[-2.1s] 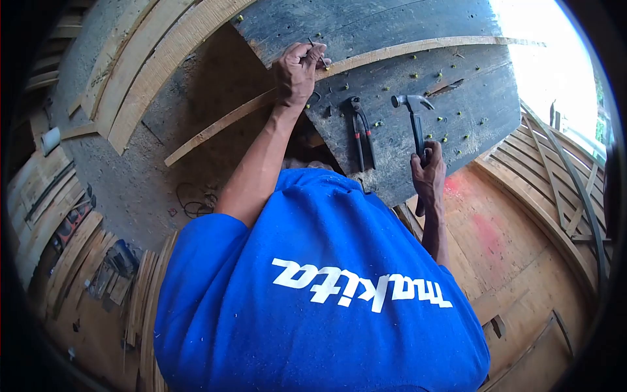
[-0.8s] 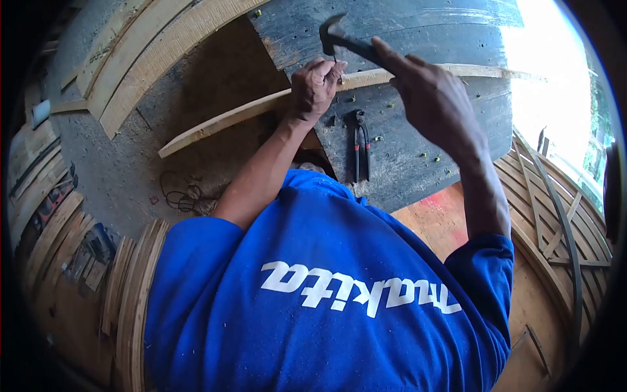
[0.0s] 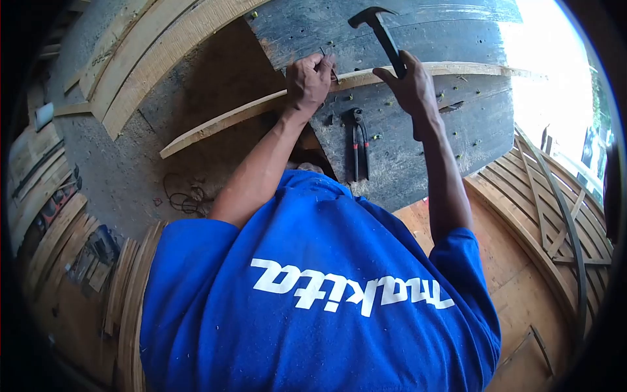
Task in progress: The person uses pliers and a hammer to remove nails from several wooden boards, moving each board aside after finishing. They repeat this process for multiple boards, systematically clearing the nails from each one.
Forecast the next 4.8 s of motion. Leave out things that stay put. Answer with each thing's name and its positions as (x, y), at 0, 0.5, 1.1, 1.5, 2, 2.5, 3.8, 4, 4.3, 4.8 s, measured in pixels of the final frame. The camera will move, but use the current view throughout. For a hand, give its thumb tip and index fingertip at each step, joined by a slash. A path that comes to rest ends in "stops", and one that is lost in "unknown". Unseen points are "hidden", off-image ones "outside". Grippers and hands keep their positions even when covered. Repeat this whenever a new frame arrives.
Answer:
claw hammer: (389, 49) (386, 58) (386, 56) (395, 23) (382, 39) (386, 49) (394, 156) stops
black and red pincer pliers: (360, 144) (360, 144) (360, 144) (360, 144) (360, 144) (360, 144) (370, 155) (359, 161) (354, 158) (351, 151)
curved wooden board: (359, 77) (362, 80) (360, 80) (358, 80) (354, 81) (357, 77) (341, 90) (345, 95) (338, 97) (334, 97)
left hand: (333, 55)/(327, 66) (338, 57)/(333, 70) (337, 62)/(325, 77) (336, 64)/(322, 77) (333, 56)/(323, 67) (327, 58)/(317, 66) (234, 130)/(247, 103) (236, 137)/(248, 109) stops
right hand: (377, 70)/(393, 59) (376, 77)/(390, 63) (376, 73)/(390, 59) (387, 49)/outside (375, 57)/(385, 50) (379, 66)/(391, 63) (359, 169)/(361, 164) (353, 184)/(364, 157) (358, 184)/(368, 152) (367, 180)/(370, 144)

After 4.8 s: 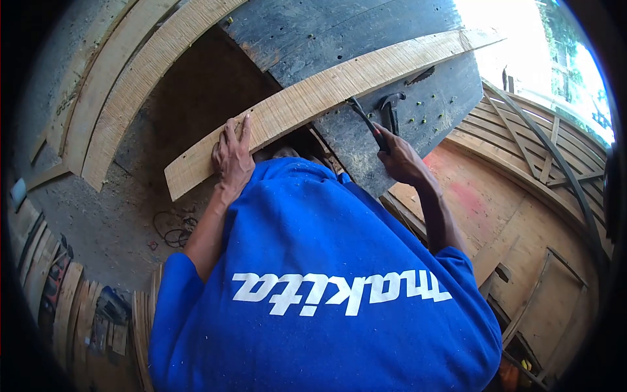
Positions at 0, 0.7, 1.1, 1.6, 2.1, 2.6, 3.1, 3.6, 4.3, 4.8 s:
claw hammer: (392, 122) (392, 122) (392, 122) (394, 125) (396, 129) (337, 110) (366, 117) (409, 101) (350, 100) (402, 131)
black and red pincer pliers: (372, 130) (406, 113) (411, 140) (369, 128) stops
curved wooden board: (331, 86) (326, 75) (320, 75) (321, 74) (330, 69) (320, 74) (324, 72) (326, 70) (337, 68) (338, 71)
thin metal nail punch: hidden hidden hidden (223, 99) (291, 79) (287, 82) (302, 98) (302, 100) (307, 86) (324, 65)
left hand: (242, 147)/(246, 115) (233, 138)/(244, 109) (233, 134)/(244, 107) (231, 109)/(231, 91) (284, 86)/(285, 79) (284, 87)/(282, 83) (302, 90)/(299, 90) (300, 90)/(300, 90) (301, 91)/(299, 92) (307, 88)/(302, 94)
right hand: (383, 155)/(376, 122) (415, 142)/(402, 122) (416, 152)/(418, 132) (373, 141)/(389, 124) (392, 147)/(395, 142) (352, 138)/(355, 111) (364, 149)/(376, 126) (393, 149)/(414, 121) (366, 139)/(373, 118) (402, 149)/(412, 138)

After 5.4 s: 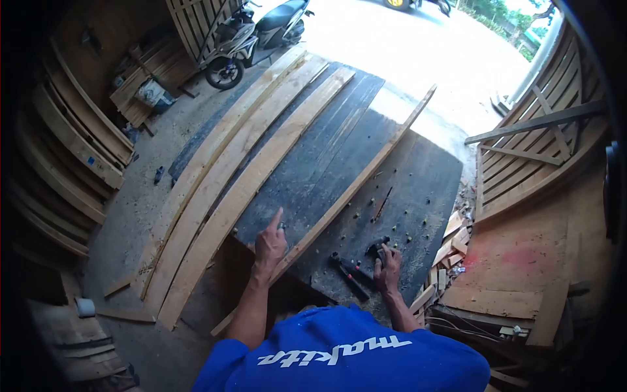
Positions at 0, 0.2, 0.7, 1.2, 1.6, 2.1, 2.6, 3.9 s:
curved wooden board: (348, 194) (341, 203) (331, 204) (267, 235) (258, 238) (219, 190) (206, 163) (206, 163)
curved wooden board: (255, 174) (255, 174) (255, 174) (255, 174) (255, 174) (255, 174) (221, 169) (296, 209)
thin metal nail punch: (281, 227) (262, 261) (244, 270) hidden hidden hidden hidden (250, 307)
left hand: (282, 233)/(284, 228) (274, 267)/(270, 263) (255, 278)/(246, 273) (194, 282)/(188, 274) (186, 278)/(180, 270) (154, 251)/(149, 245) (218, 254)/(199, 231) (254, 326)/(254, 306)
right hand: (379, 262)/(384, 245) (370, 253)/(374, 237) (328, 223)/(334, 220) (301, 202)/(291, 206) (292, 200)/(281, 206) (234, 160)/(235, 169) (264, 213)/(270, 208) (316, 268)/(318, 256)

